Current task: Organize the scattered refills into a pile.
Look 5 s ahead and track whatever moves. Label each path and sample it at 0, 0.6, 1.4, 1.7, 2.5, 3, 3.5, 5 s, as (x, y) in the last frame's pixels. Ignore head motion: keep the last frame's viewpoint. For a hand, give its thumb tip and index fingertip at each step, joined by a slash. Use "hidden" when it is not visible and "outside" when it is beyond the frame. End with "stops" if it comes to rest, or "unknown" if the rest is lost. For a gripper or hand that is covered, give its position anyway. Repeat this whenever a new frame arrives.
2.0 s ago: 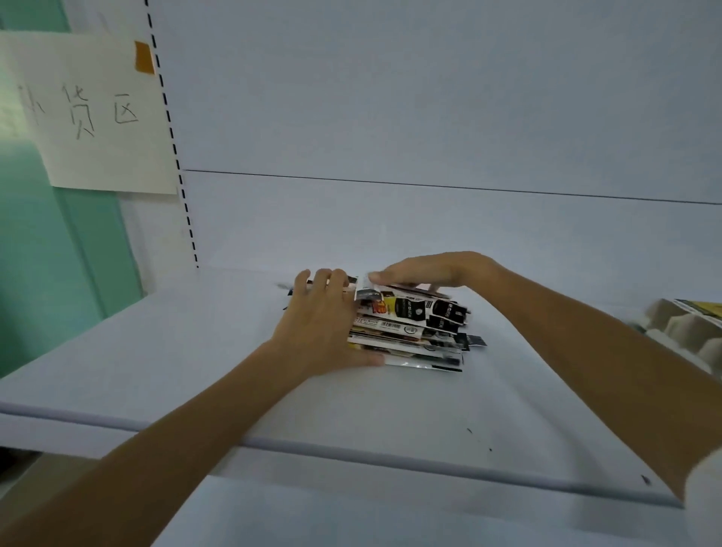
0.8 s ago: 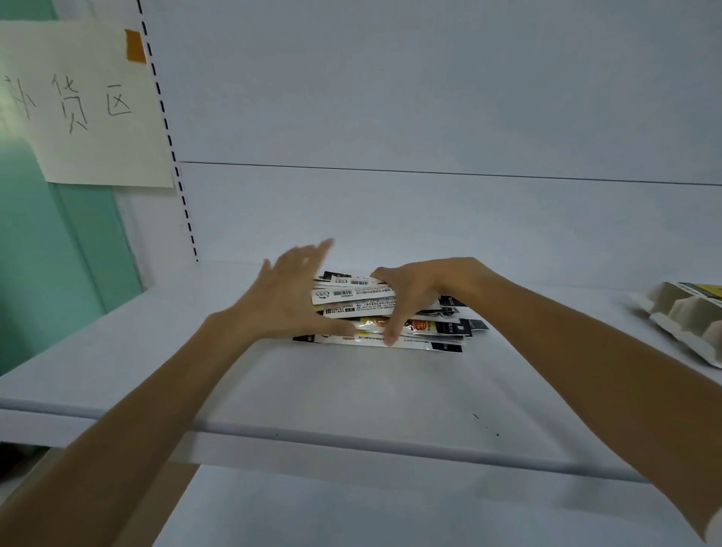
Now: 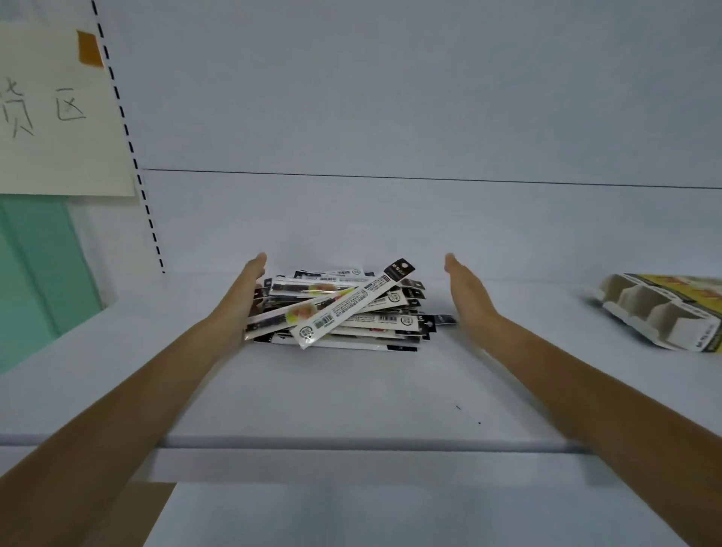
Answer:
pile of packaged pen refills: (344, 310) (336, 334) (322, 314) (325, 310) (322, 318) (319, 319) (295, 312) (289, 298)
left hand: (269, 253)/(277, 264) (342, 391)/(342, 293) (276, 239)/(276, 248) (290, 237)/(301, 261) (264, 250)/(275, 264) (247, 245)/(244, 250) (247, 258)/(262, 264) (300, 313)/(324, 285)
right hand: (448, 254)/(443, 264) (408, 265)/(422, 274) (398, 248)/(403, 268) (394, 252)/(389, 270) (387, 256)/(380, 277) (396, 256)/(390, 270) (397, 236)/(388, 254) (333, 267)/(341, 264)

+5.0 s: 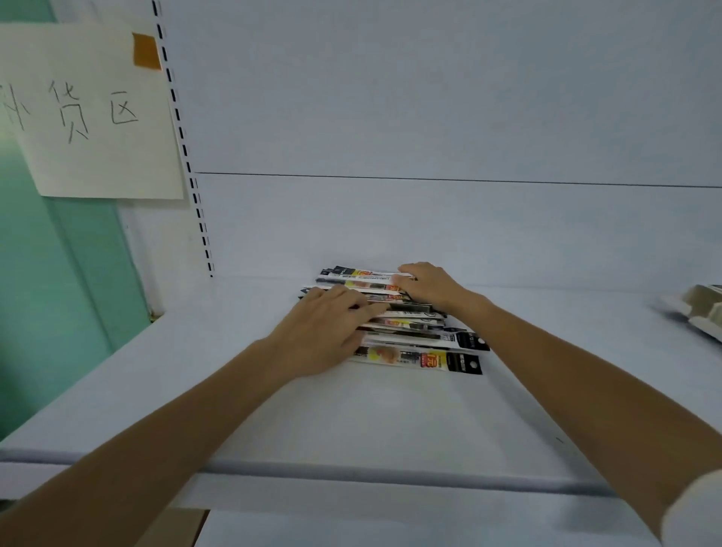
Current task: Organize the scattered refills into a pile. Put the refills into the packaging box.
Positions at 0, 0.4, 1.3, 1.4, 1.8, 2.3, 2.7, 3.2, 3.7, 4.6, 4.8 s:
pile of packaged pen refills: (384, 318) (386, 319) (360, 318) stops
small bunch of pen refills: hidden hidden (381, 256) (381, 238) (319, 247) (270, 262) (248, 289) (321, 274) (492, 259) outside outside
left hand: (366, 325)/(389, 295) (392, 342)/(387, 283) (370, 269)/(360, 275) (366, 253)/(355, 265) (316, 246)/(331, 257) (273, 250)/(284, 247) (248, 301)/(266, 291) (329, 258)/(345, 268) (494, 281)/(490, 274) outside outside/(712, 344)
right hand: (391, 275)/(395, 271) (412, 256)/(405, 259) (405, 241)/(409, 223) (404, 224)/(410, 212) (452, 202)/(464, 196) (352, 321)/(347, 306) (347, 280)/(365, 306) (325, 252)/(329, 245) (480, 241)/(469, 269) outside outside

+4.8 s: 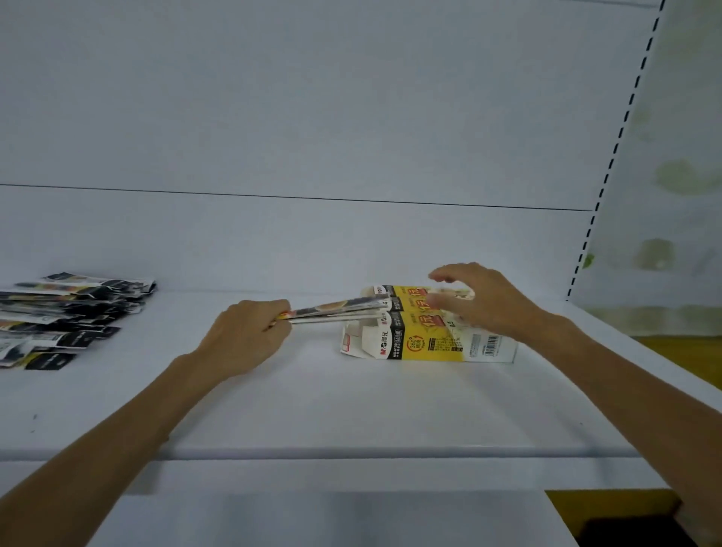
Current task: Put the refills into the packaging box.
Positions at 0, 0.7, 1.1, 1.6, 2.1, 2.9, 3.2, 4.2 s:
small bunch of pen refills: (329, 310) (312, 357) (314, 367) (329, 361) (347, 356) (359, 355) (370, 359) hidden
yellow refill packaging box: (434, 338) (422, 353) (430, 351) (426, 353) (421, 355) (434, 349) (435, 357) (435, 361)
left hand: (286, 322)/(278, 330) (273, 351)/(263, 369) (277, 358)/(256, 376) (298, 347)/(283, 367) (358, 354)/(369, 349) (390, 377)/(381, 338) (399, 374)/(395, 336) (369, 369)/(386, 357)
right hand: (424, 297)/(424, 282) (447, 360)/(429, 320) (449, 361)/(432, 319) (449, 363)/(431, 322) (444, 362)/(432, 323) (450, 362)/(440, 322) (454, 369)/(441, 324) (454, 371)/(443, 327)

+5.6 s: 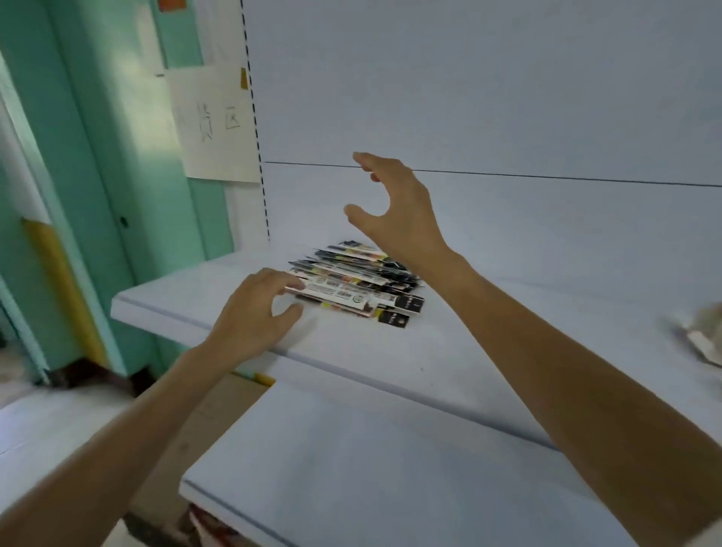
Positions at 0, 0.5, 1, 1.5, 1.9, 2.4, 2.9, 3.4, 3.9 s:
small bunch of pen refills: hidden hidden hidden (326, 241) (289, 226) (286, 208) (316, 242) (397, 276) (689, 354)
left hand: (301, 302)/(304, 288) (248, 246)/(254, 233) (307, 264)/(314, 261) (315, 244)/(326, 217) (282, 232)/(268, 236) (287, 209)/(294, 237) (306, 250)/(305, 258) (380, 279)/(390, 273) (664, 341)/(686, 322)
right hand: (347, 204)/(355, 153) (303, 190)/(314, 157) (347, 278)/(358, 264) (336, 236)/(336, 239) (334, 280)/(346, 274) (266, 244)/(271, 238) (326, 208)/(336, 191) (426, 242)/(414, 257) outside

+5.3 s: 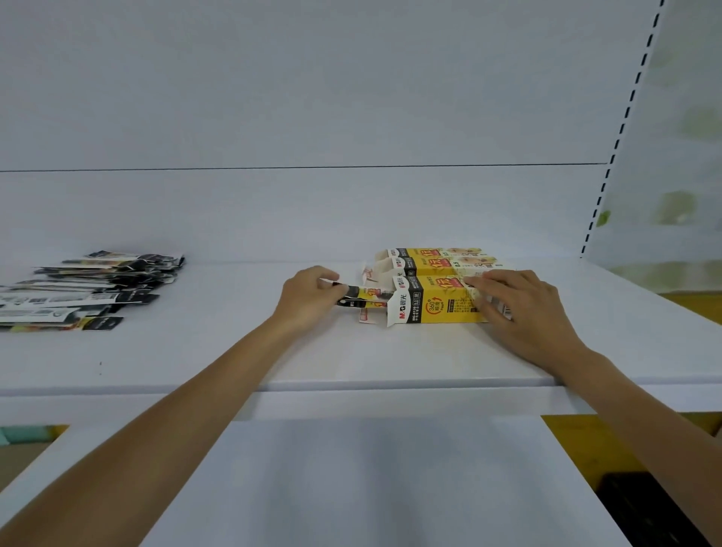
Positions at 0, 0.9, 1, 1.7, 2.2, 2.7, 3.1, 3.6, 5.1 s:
small bunch of pen refills: (363, 297) (379, 313) hidden hidden hidden hidden hidden hidden hidden
small bunch of pen refills: hidden hidden hidden hidden hidden hidden hidden (39, 302) outside
left hand: (344, 281)/(341, 276) (374, 319)/(383, 308) (373, 320)/(390, 309) (390, 323)/(399, 306) (298, 306)/(304, 297) outside outside (2, 316)/(7, 310) outside
right hand: (480, 295)/(467, 283) (481, 297)/(468, 284) (481, 298)/(467, 285) (481, 297)/(478, 285) (417, 261)/(420, 219) outside/(0, 164) (49, 236)/(53, 223) (71, 304)/(82, 293) outside

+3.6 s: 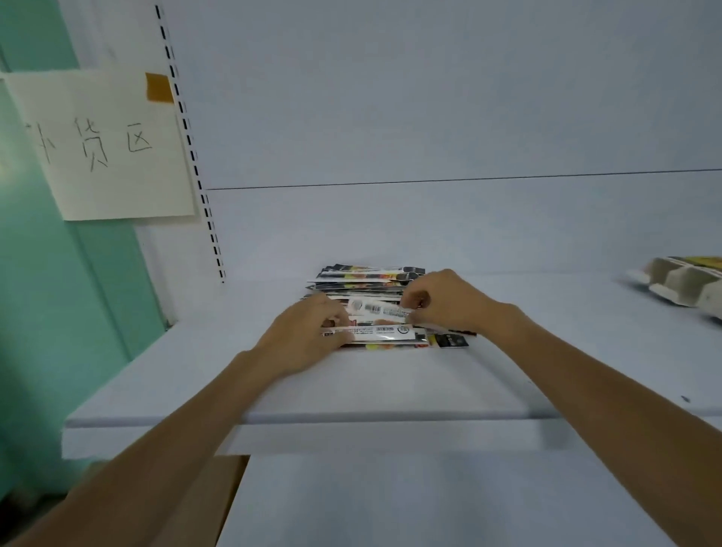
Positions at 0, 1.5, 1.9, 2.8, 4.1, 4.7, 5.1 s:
small bunch of pen refills: (375, 318) (323, 296) (354, 291) (624, 287) outside outside (707, 301)
left hand: (353, 332)/(350, 326) (334, 301)/(330, 318) (343, 310)/(342, 317) (633, 303)/(618, 297) outside outside (702, 296)/(648, 286)
right hand: (403, 320)/(401, 308) (348, 298)/(354, 278) (352, 299)/(358, 247) (623, 289)/(613, 278) outside outside outside

